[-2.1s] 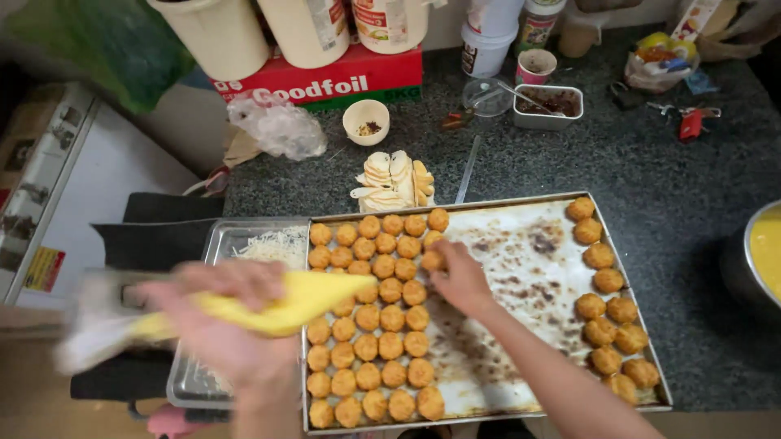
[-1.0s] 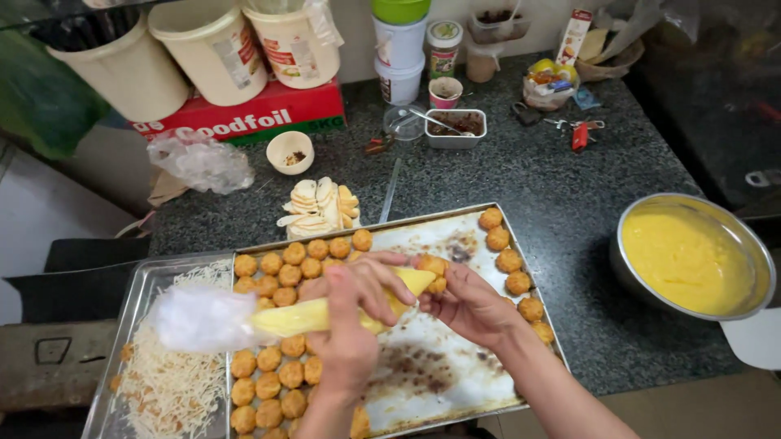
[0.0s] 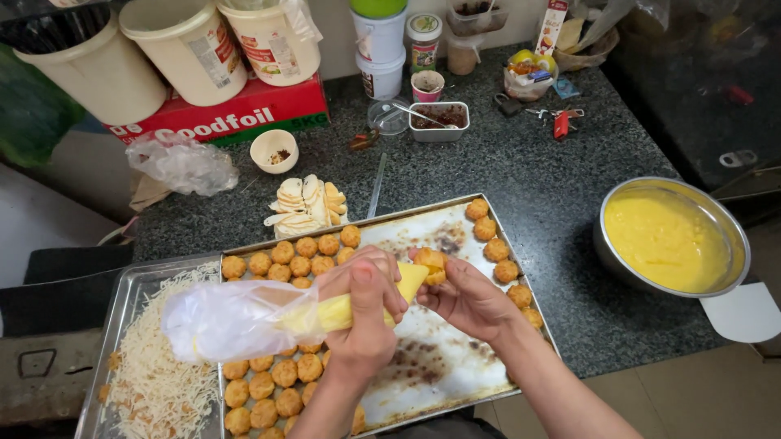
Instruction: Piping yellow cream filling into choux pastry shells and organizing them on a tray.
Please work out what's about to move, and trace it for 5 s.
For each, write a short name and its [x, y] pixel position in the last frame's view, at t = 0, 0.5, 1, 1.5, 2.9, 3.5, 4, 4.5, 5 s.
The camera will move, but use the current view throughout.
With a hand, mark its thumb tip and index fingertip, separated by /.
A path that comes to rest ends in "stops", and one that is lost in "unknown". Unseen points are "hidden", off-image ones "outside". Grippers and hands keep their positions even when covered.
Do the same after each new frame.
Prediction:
piping bag of yellow cream: [299, 317] [260, 303] [235, 320] [137, 356] [251, 331] [269, 349] [268, 355] [230, 339] [215, 330]
golden choux pastry shell: [428, 265] [490, 236] [480, 279] stops
golden choux pastry shell: [344, 260] [344, 260] [344, 260] [344, 260] [418, 268] [414, 275] [416, 276] [485, 223] [469, 260]
left hand: [365, 265]/[396, 318] [282, 260]/[328, 283] [243, 278]/[290, 300] [113, 323]/[184, 327] [274, 291]/[337, 309] [338, 295]/[375, 333] [336, 299]/[373, 337] [260, 292]/[313, 306] [236, 288]/[288, 302]
right hand: [449, 264]/[414, 257] [488, 248]/[490, 224] [478, 287]/[478, 262] [361, 274]/[365, 249] [436, 275]/[404, 257] [434, 282]/[401, 267] [434, 284]/[402, 266] [474, 236]/[478, 214] [468, 265]/[470, 244]

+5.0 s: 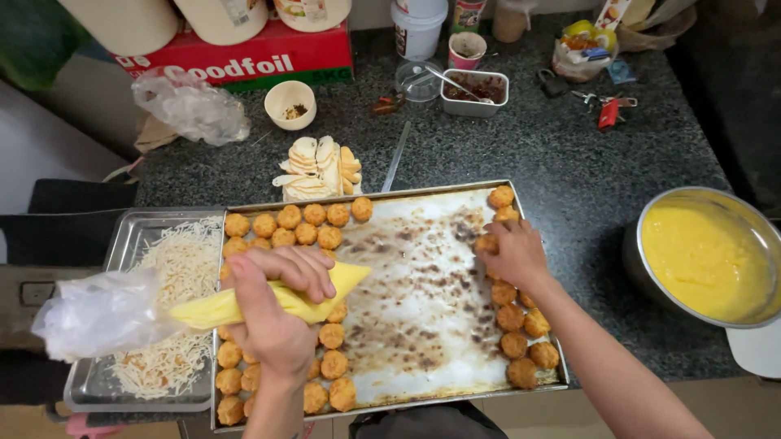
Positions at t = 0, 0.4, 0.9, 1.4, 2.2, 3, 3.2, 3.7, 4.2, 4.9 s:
piping bag of yellow cream: [207, 310] [151, 307] [98, 313] [139, 311] [217, 369] [205, 379] [183, 361] [212, 301] [169, 297] [54, 313]
golden choux pastry shell: [361, 209] [361, 209] [364, 198] [373, 239] [395, 270] [402, 271] [430, 257] [493, 210] [486, 213] [478, 217]
golden choux pastry shell: [338, 215] [338, 215] [338, 215] [338, 215] [338, 215] [338, 215] [338, 215] [338, 215] [338, 215] [343, 196]
left hand: [236, 264]/[293, 284] [122, 282]/[206, 273] [59, 290]/[149, 284] [105, 281]/[213, 282] [298, 319]/[345, 342] [274, 325]/[339, 342] [229, 312]/[303, 318] [220, 258]/[283, 277] [148, 265]/[224, 271] [8, 289]/[99, 285]
right hand: [484, 250]/[488, 227] [387, 225]/[390, 199] [375, 209]/[373, 188] [403, 246]/[377, 216] [420, 274]/[386, 256] [425, 279]/[388, 247] [444, 273]/[426, 234] [493, 221]/[499, 198] [438, 213]/[446, 193] [354, 211]/[343, 186]

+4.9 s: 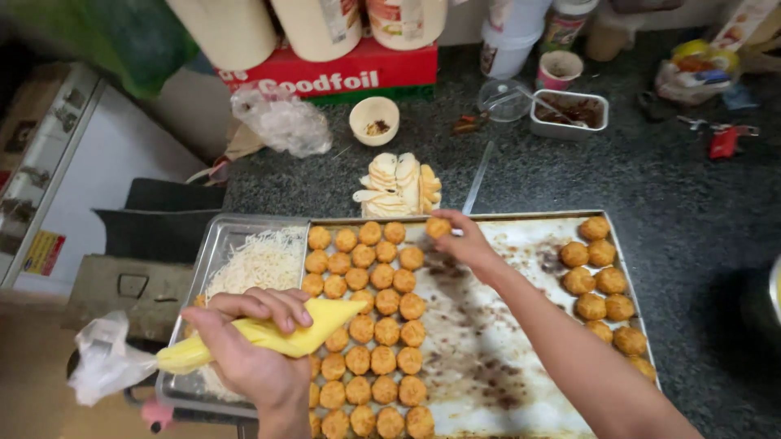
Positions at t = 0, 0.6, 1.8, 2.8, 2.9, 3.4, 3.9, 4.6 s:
piping bag of yellow cream: [220, 344] [388, 330] outside [372, 357] [366, 360] [292, 348] [181, 365] [271, 335]
golden choux pastry shell: [438, 227] [574, 284] [566, 312] [590, 225] [574, 225] [558, 231] stops
golden choux pastry shell: [411, 257] [411, 257] [411, 257] [411, 257] [411, 257] [411, 257] [401, 253] [483, 288]
left hand: [186, 318]/[255, 317] [367, 296]/[439, 307] [618, 409]/[603, 423] [394, 312]/[442, 320] [380, 315]/[428, 321] [256, 335]/[321, 313] [126, 358]/[208, 332] [223, 314]/[316, 305]
right hand: [443, 241]/[432, 214] [588, 293]/[553, 257] [592, 319]/[546, 295] [589, 236]/[598, 219] [573, 232]/[581, 217] [498, 241]/[502, 221] [411, 263]/[398, 238] [497, 295]/[480, 258]

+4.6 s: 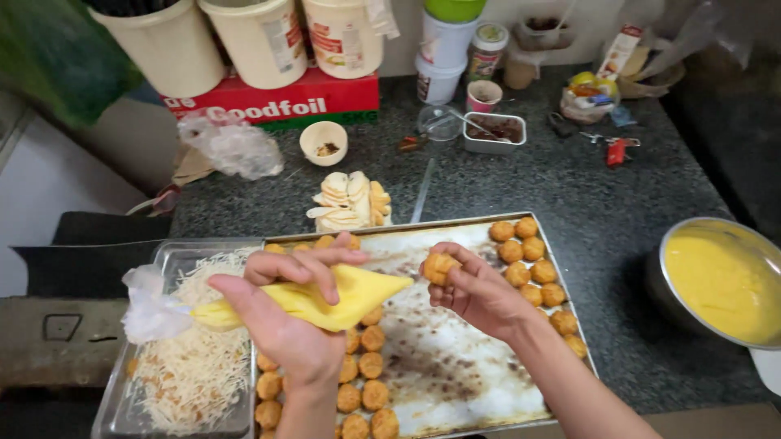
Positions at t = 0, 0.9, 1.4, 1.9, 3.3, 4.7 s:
piping bag of yellow cream: [256, 305] [376, 396] [374, 393] [337, 349] outside outside
golden choux pastry shell: [439, 268] [472, 292] [469, 292] [495, 285] [534, 405] [534, 405]
golden choux pastry shell: [384, 423] [384, 423] [384, 423] [384, 423] [384, 423] [476, 386]
left hand: [211, 288]/[296, 277] [469, 344]/[471, 357] [468, 345]/[468, 354] [375, 323]/[423, 316] outside outside
right hand: [452, 275]/[436, 247] [491, 299]/[454, 275] [490, 299]/[454, 272] [512, 304]/[488, 267] [441, 405]/[440, 374] [496, 405]/[455, 360]

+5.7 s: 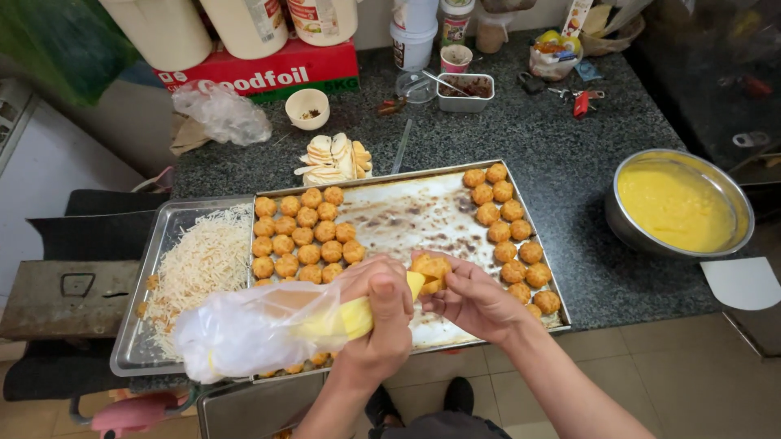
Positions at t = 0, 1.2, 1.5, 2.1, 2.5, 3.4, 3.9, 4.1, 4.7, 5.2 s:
piping bag of yellow cream: [299, 324] [279, 289] [229, 299] [129, 341] [123, 333] [267, 274] [309, 302] [305, 307] [296, 301] [281, 288]
golden choux pastry shell: [430, 271] [501, 298] stops
golden choux pastry shell: [366, 319] [366, 319] [366, 319] [326, 316] [331, 313] [440, 242] [438, 247] [432, 249] [428, 247] [473, 239]
left hand: [393, 273]/[404, 316] [319, 249]/[360, 271] [260, 258]/[311, 275] [140, 298]/[197, 308] [136, 290]/[194, 300] [237, 252]/[324, 245] [382, 270]/[414, 287] [389, 264]/[411, 287] [373, 262]/[398, 290] [323, 258]/[374, 261]
right hand: [447, 280]/[416, 255] [502, 302]/[505, 284] [440, 300]/[447, 276] [357, 313]/[360, 296] [361, 320]/[360, 295] [461, 252]/[434, 224] [453, 261]/[425, 247] [449, 264]/[420, 251] [448, 260]/[416, 245] [478, 255]/[467, 228]

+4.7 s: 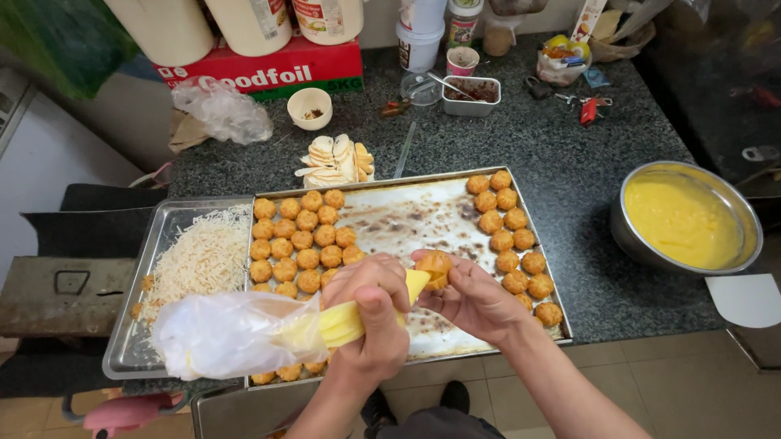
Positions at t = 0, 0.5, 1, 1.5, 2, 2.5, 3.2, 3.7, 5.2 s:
piping bag of yellow cream: [293, 328] [277, 311] [282, 303] [167, 357] [142, 353] [252, 304] [274, 348] [301, 351] [249, 311]
golden choux pastry shell: [433, 267] [478, 254] [496, 283] [493, 283] [493, 283] [493, 283] [493, 283] [493, 283] hidden
golden choux pastry shell: [353, 299] [353, 299] [353, 299] [353, 299] [376, 288] [438, 266] [433, 279] [431, 281] [484, 262]
left hand: [376, 289]/[401, 313] [323, 280]/[376, 280] [322, 269]/[368, 278] [169, 327]/[246, 291] [111, 337]/[202, 286] [228, 293]/[317, 263] [316, 330]/[376, 305] [410, 303]/[421, 323] [287, 274]/[331, 268]
right hand: [451, 274]/[418, 257] [481, 268]/[470, 238] [493, 290]/[495, 272] [388, 299]/[391, 279] [376, 297]/[377, 275] [458, 276]/[426, 254] [451, 286]/[420, 270] [449, 288]/[418, 268] [479, 269]/[485, 250]

